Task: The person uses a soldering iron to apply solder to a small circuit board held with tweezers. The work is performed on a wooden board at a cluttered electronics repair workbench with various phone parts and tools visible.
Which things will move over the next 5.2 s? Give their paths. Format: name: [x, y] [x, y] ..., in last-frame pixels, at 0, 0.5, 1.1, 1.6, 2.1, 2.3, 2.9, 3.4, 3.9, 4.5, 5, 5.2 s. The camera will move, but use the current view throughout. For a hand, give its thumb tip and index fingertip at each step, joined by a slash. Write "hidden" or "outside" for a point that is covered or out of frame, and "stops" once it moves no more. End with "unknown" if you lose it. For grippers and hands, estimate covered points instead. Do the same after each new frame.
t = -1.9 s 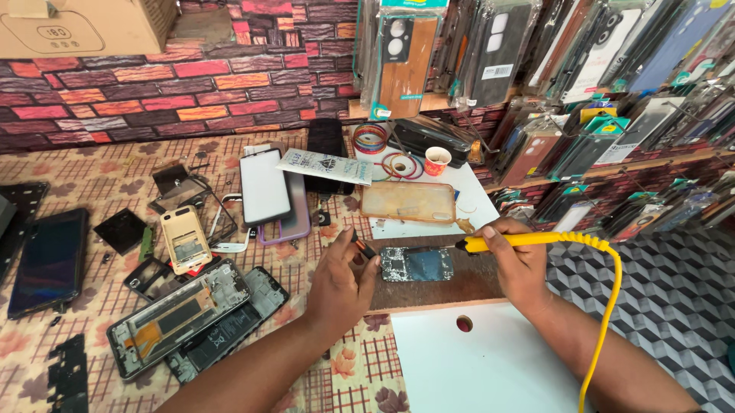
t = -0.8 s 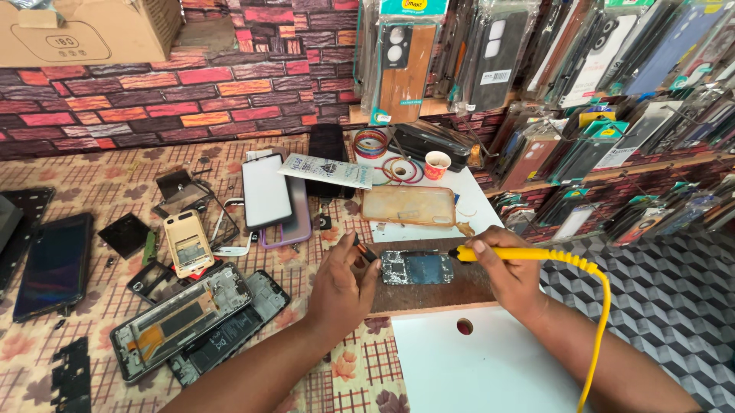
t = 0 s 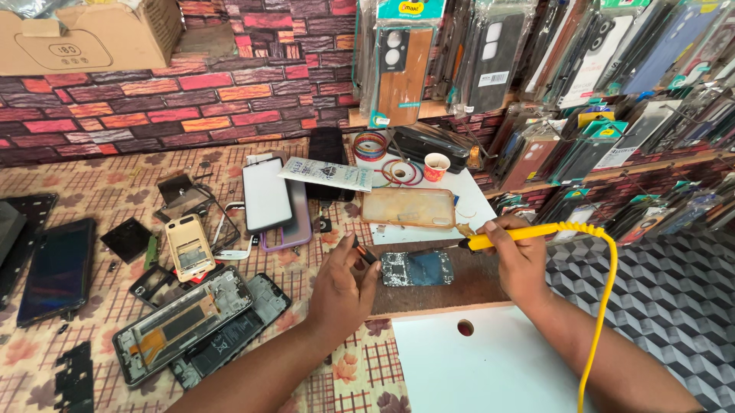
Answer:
yellow soldering iron: [496, 239] [497, 232] [495, 242] [496, 244] [493, 249] [492, 250] [488, 254] [476, 258] [488, 252] [483, 268] [491, 235] [495, 229]
right hand: [492, 227]/[482, 235] [494, 219]/[485, 227] [489, 231]/[480, 238] [490, 231]/[483, 241] [486, 237]/[480, 245] [485, 239]/[479, 246] [480, 247]/[475, 247] [468, 254]/[459, 251] [478, 244]/[473, 246] [471, 257]/[475, 262] [485, 223]/[477, 231] [492, 217]/[486, 225]

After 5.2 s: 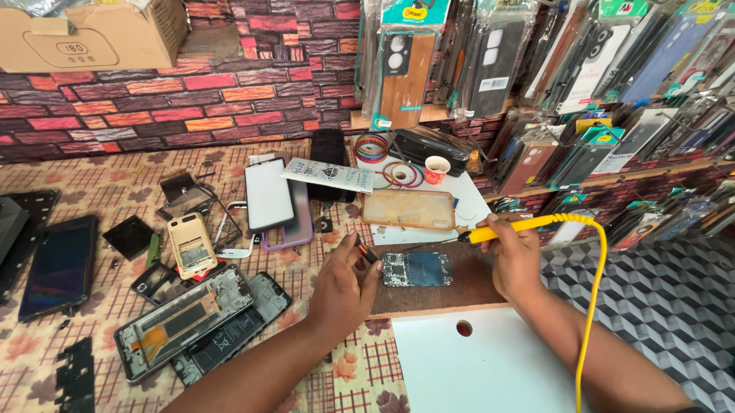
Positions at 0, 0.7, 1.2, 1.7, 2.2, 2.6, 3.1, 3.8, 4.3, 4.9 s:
yellow soldering iron: [496, 232] [496, 239] [491, 256] [498, 232] [495, 236] [489, 261] [498, 239] [497, 232] [491, 259] [501, 228]
right hand: [493, 219]/[487, 227] [489, 227]/[484, 234] [478, 247]/[475, 253] [497, 222]/[489, 227] [492, 223]/[484, 229] [475, 252]/[471, 255] [493, 226]/[486, 233] [493, 219]/[483, 227] [477, 248]/[479, 254] [501, 216]/[495, 222]

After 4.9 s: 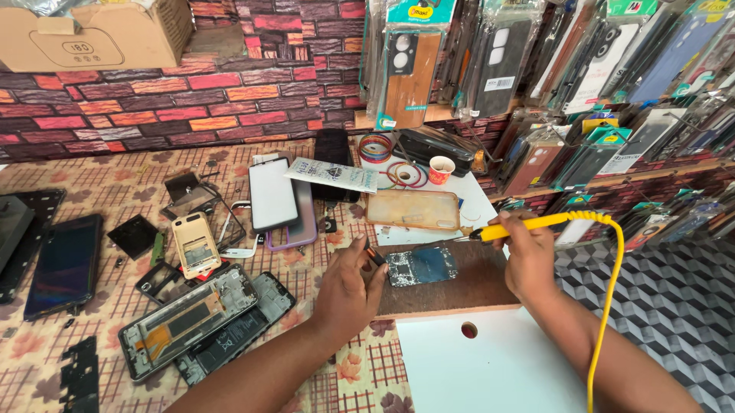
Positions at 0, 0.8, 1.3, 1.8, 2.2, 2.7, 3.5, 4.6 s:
right hand: [507, 218]/[501, 224] [501, 220]/[493, 226] [500, 224]/[493, 229] [498, 227]/[489, 234] [502, 218]/[492, 226] stops

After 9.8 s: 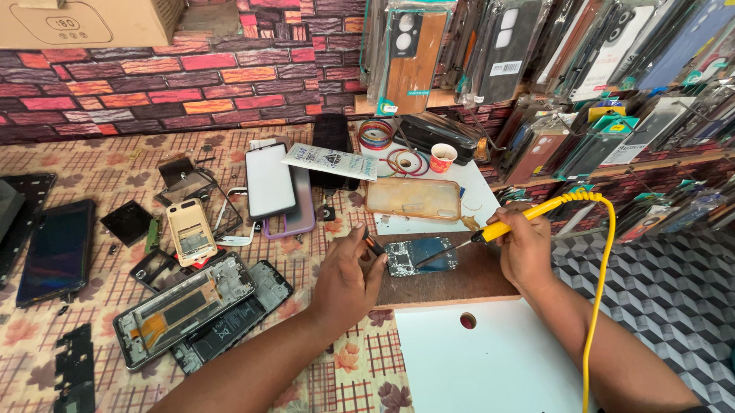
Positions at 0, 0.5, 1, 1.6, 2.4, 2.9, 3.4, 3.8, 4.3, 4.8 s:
left hand: [383, 260]/[360, 227] [384, 260]/[359, 228] [385, 260]/[360, 229] [382, 256]/[356, 223] [378, 256]/[339, 224] [385, 263]/[352, 233] stops

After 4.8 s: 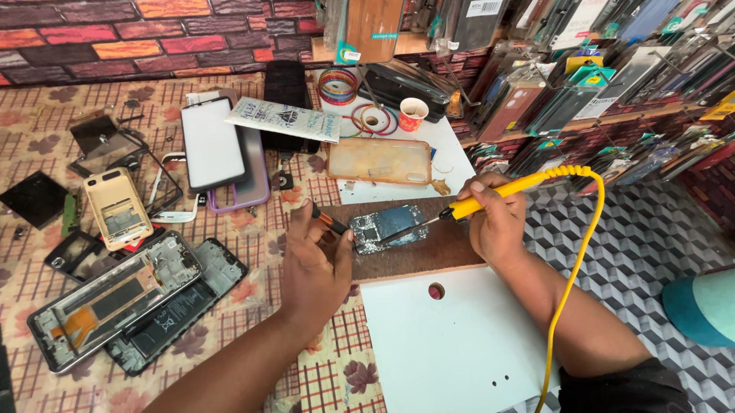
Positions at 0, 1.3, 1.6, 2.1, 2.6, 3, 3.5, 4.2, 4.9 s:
yellow soldering iron: [479, 202] [476, 213] [476, 240] [471, 203] [471, 204] [473, 211] [480, 209] [473, 232] [475, 216]
right hand: [479, 188]/[472, 194] [474, 201]/[470, 204] [471, 234]/[470, 236] [469, 191]/[463, 196] [470, 191]/[463, 195] [470, 203]/[465, 204] [481, 198]/[475, 201] [466, 220]/[466, 225] [474, 206]/[470, 208]

